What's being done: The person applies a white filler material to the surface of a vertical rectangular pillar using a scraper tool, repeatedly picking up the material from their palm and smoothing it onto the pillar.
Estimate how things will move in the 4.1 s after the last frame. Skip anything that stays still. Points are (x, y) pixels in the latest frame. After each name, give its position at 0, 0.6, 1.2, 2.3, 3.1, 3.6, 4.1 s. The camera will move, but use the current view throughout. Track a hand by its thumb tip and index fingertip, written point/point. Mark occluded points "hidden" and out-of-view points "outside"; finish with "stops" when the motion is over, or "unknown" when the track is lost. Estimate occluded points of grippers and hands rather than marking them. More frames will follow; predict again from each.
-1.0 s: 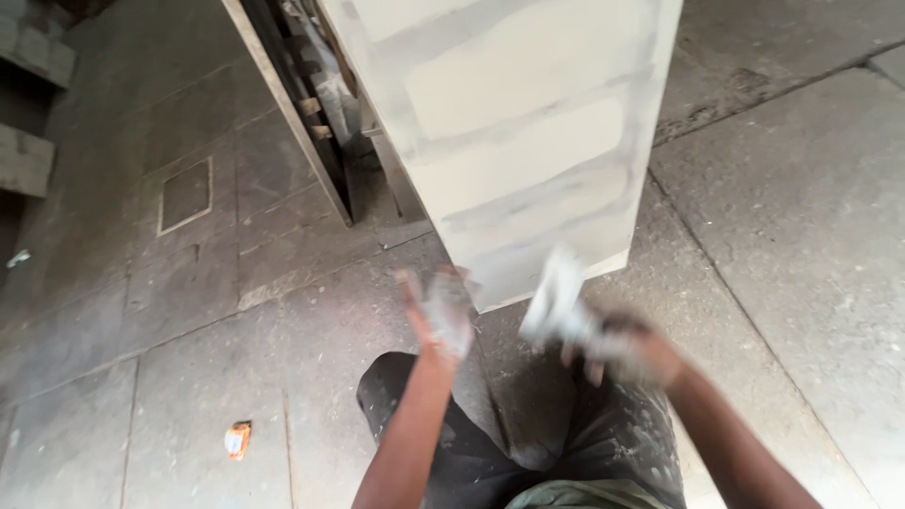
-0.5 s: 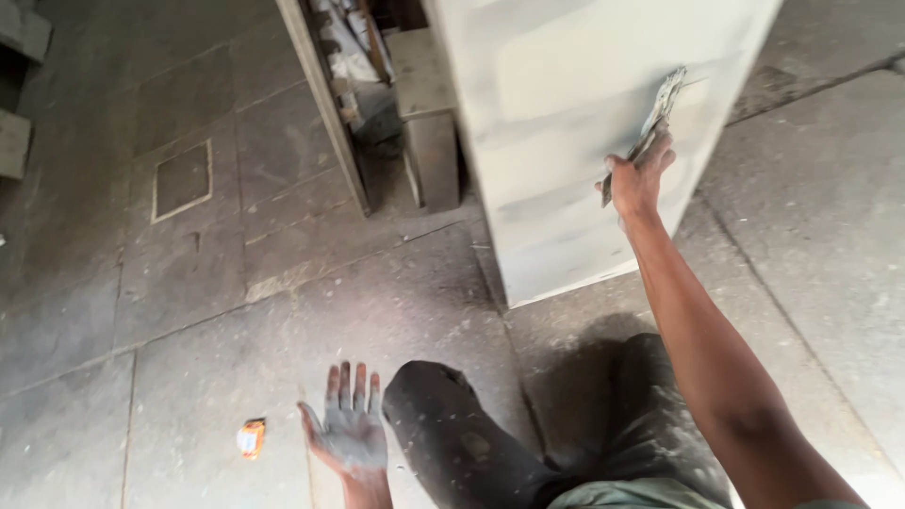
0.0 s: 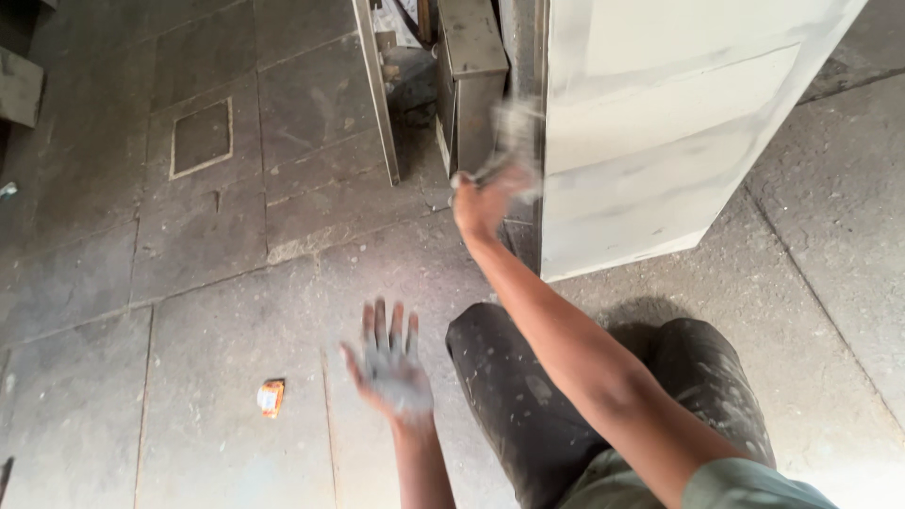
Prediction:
filler scraper tool: (509, 147) (494, 285) (815, 99) (433, 335) (583, 348) (650, 282) (694, 239)
left hand: (341, 347)/(364, 307) (426, 261)/(426, 196) (356, 283)/(394, 231) (358, 308)/(406, 269) (438, 287)/(498, 219) (456, 324)/(488, 288) (491, 322)/(510, 296)
right hand: (462, 176)/(518, 146) (525, 336)/(506, 299) (803, 123)/(821, 83) (480, 371)/(442, 327) (606, 381)/(590, 324) unknown

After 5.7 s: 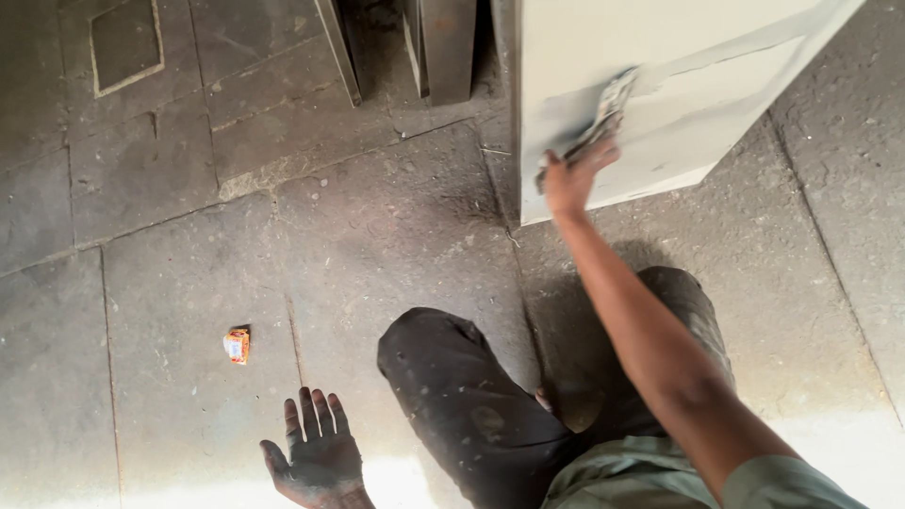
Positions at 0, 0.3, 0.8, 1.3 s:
filler scraper tool: (601, 120) (470, 135) (484, 312) (680, 238)
left hand: (260, 445)/(289, 402) (264, 421)/(290, 374) (426, 332)/(391, 240) (322, 333)/(386, 235)
right hand: (548, 154)/(625, 119) (437, 171)/(468, 157) (506, 375)/(478, 309) (698, 248)/(683, 232)

